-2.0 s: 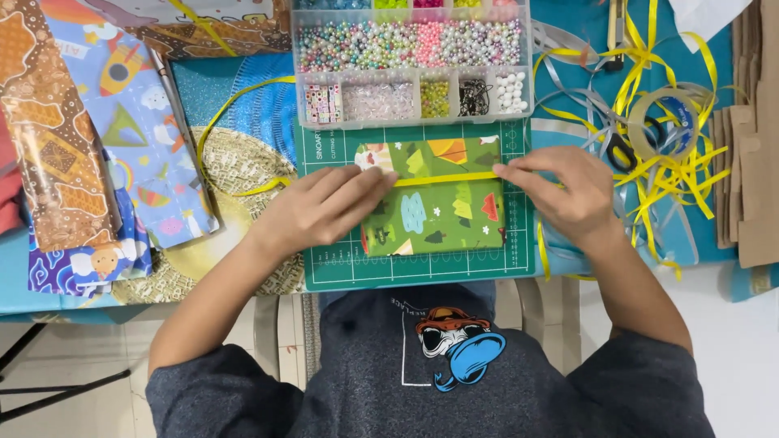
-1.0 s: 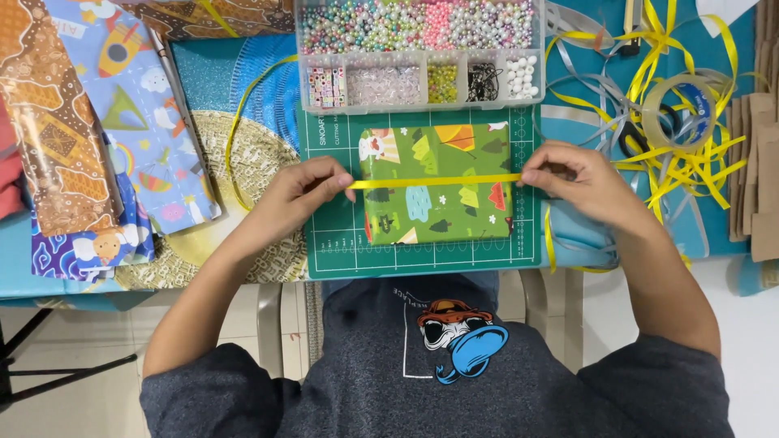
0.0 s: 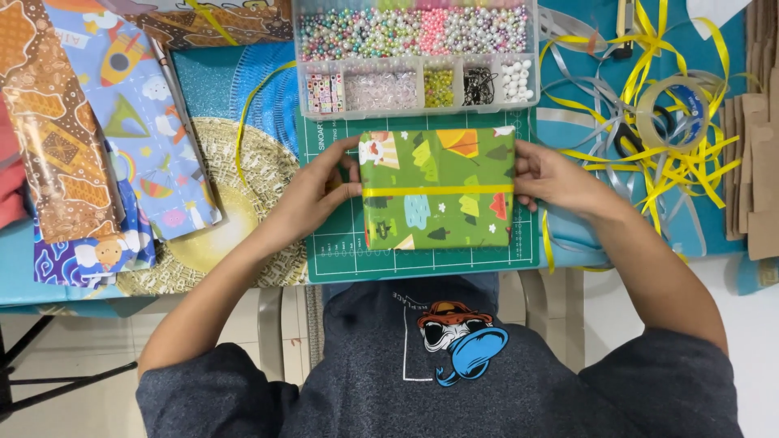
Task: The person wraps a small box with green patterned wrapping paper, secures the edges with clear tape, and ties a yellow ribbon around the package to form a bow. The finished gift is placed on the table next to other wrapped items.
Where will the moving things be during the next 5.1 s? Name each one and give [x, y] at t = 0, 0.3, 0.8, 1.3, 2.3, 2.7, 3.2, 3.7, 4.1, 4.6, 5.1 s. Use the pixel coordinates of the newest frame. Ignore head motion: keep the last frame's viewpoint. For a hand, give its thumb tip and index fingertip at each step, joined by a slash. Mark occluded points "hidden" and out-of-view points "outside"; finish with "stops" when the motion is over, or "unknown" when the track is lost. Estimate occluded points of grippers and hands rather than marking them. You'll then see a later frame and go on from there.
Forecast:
green patterned gift box: [437, 189] [450, 199] stops
long yellow ribbon: [437, 190] [440, 241] [301, 161] [341, 190] [580, 168] [570, 174] [573, 137] [526, 148] [597, 201] [559, 134] [600, 140]
left hand: [364, 189]/[361, 139] [362, 192]/[365, 128] [373, 188]/[392, 182] [322, 176]/[290, 177] [500, 131]/[460, 129] [475, 149]/[447, 120] [499, 189]/[481, 119] [477, 221]/[469, 115] [517, 233]/[521, 95] [445, 292]/[473, 88] [413, 265]/[418, 139]
right hand: [500, 188]/[489, 157] [514, 204]/[504, 181] [508, 188]/[488, 196] [573, 183]/[607, 173] [698, 112]/[635, 127] [670, 176]/[596, 164] [657, 145]/[637, 73] [583, 152]/[593, 99] [566, 184]/[542, 145] [515, 117]/[530, 121] [580, 150]/[590, 136]

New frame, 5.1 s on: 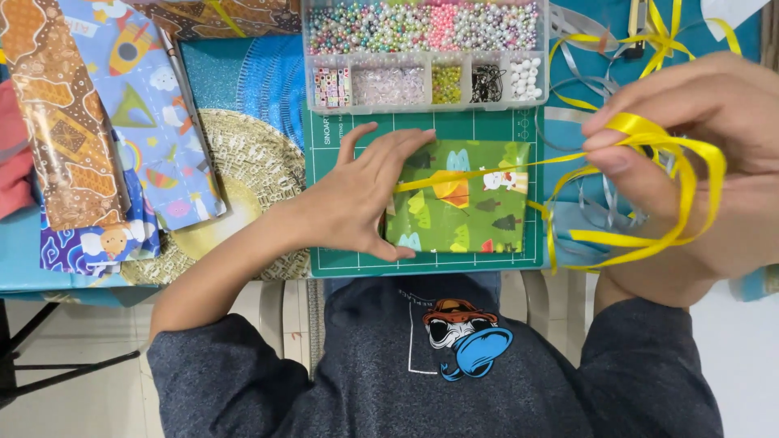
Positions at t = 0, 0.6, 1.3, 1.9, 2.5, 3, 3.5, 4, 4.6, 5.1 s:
long yellow ribbon: [615, 140] [595, 131] [586, 150] [464, 187] [463, 186] [476, 198] [463, 194] [472, 185] stops
left hand: [419, 262]/[427, 135] [553, 113]/[573, 78] [538, 131]/[549, 128] [467, 309]/[476, 302] [472, 271]/[475, 259] [470, 277]/[476, 218] [482, 261]/[430, 268] [458, 228]/[443, 236] [425, 245]/[420, 244] [407, 234]/[412, 252]
right hand: [594, 150]/[605, 135] [559, 132]/[578, 132] [592, 128]/[595, 113] [538, 16]/[540, 37] [487, 22]/[486, 23] [502, 43]/[509, 40] [470, 196]/[466, 185] [479, 184]/[487, 172] [484, 186]/[485, 175] [501, 168]/[500, 165]

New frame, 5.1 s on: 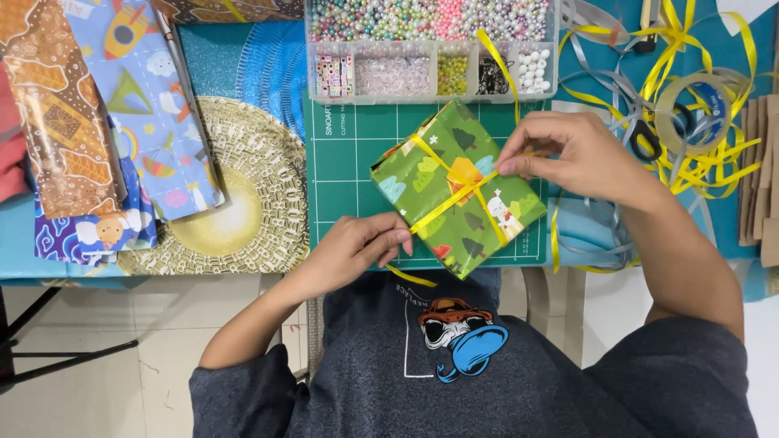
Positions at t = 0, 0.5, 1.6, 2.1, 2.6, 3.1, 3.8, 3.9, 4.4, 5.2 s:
long yellow ribbon: [469, 187] [468, 188] [469, 182] [459, 216] [467, 178] [460, 173] [465, 168] [465, 171] [461, 194] [466, 177]
left hand: [406, 235]/[410, 253] [401, 224]/[403, 246] [403, 202]/[392, 203] [389, 190]/[389, 193] [378, 180]/[381, 194] [377, 184]/[380, 179] [396, 132]/[387, 141] [431, 129]/[411, 143] [505, 150]/[496, 159] [463, 189]/[461, 179]
right hand: [502, 170]/[501, 166] [508, 166]/[512, 153] [513, 173]/[493, 135] [506, 214]/[485, 145] [512, 197]/[497, 224] [532, 174]/[520, 171] [556, 172]/[559, 187] [548, 177]/[551, 195] [476, 187]/[471, 164] [484, 174]/[477, 174]

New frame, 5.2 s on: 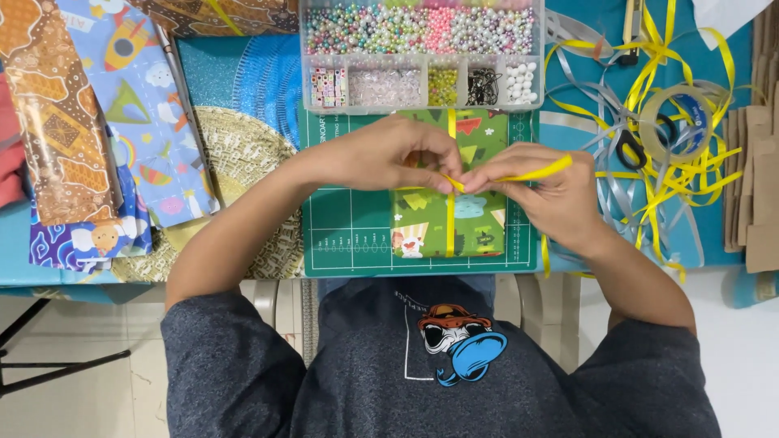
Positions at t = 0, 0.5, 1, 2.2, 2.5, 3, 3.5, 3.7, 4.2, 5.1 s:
green patterned gift box: [449, 185] [449, 185] [449, 185] [470, 195] [466, 196] [469, 198] [471, 196] [470, 197] [476, 190] [467, 194]
long yellow ribbon: [456, 185] [457, 170] [456, 170] [473, 196] [471, 199] [470, 202] [472, 201] [471, 201] [472, 194] [471, 192]
left hand: [453, 197]/[452, 186] [465, 150]/[452, 180] [465, 160]/[461, 156] [442, 171]/[435, 164] [440, 173]/[431, 169] [435, 167]/[428, 164] [432, 163]/[443, 153] [433, 164]/[443, 156] [440, 162]/[440, 157] [443, 172]/[440, 171]
right hand: [473, 182]/[467, 182] [476, 167]/[473, 170] [472, 169]/[471, 172] [503, 236]/[482, 231] [496, 238]/[479, 240] [490, 238]/[482, 237] [487, 234]/[484, 233] [500, 224]/[484, 232] [523, 214]/[480, 198] [532, 230]/[475, 196]

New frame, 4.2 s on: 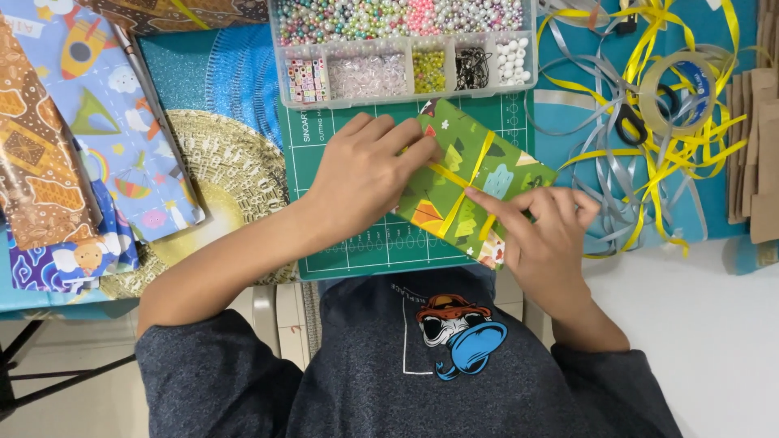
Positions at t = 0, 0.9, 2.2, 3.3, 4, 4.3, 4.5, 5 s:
long yellow ribbon: [466, 187] [465, 183] [462, 184] [473, 180] [478, 184] [484, 180] stops
left hand: [430, 156]/[430, 151] [435, 163]/[432, 163] [427, 175]/[429, 167] [467, 185]/[456, 175] [480, 206]/[474, 200] [475, 200]/[467, 192] stops
right hand: [520, 204]/[475, 191] [530, 219]/[469, 188] [517, 202]/[470, 191] [523, 185]/[486, 183] [518, 177]/[490, 178] [524, 162]/[520, 146] [609, 124]/[640, 97] [528, 163]/[529, 151]

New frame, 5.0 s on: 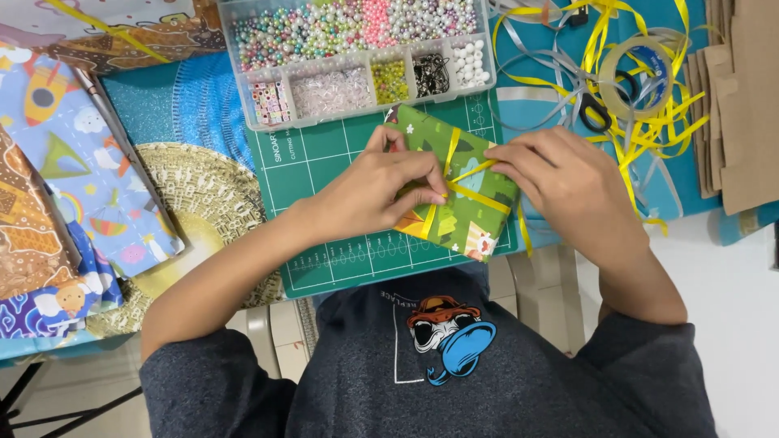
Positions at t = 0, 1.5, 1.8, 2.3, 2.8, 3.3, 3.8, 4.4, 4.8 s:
left hand: [446, 204]/[440, 199] [446, 202]/[443, 195] [448, 206]/[447, 200] [446, 200]/[451, 201] [443, 196]/[427, 179] [441, 196]/[435, 158] [445, 189]/[435, 146] [447, 178]/[443, 144] [445, 183]/[445, 140]
right hand: [495, 165]/[494, 153] [447, 192]/[448, 182] [451, 180]/[450, 177] [457, 177]/[453, 173] [453, 181]/[451, 175] [440, 211]/[440, 183] [458, 177]/[450, 185] [449, 187]/[456, 183] [448, 184]/[455, 188]

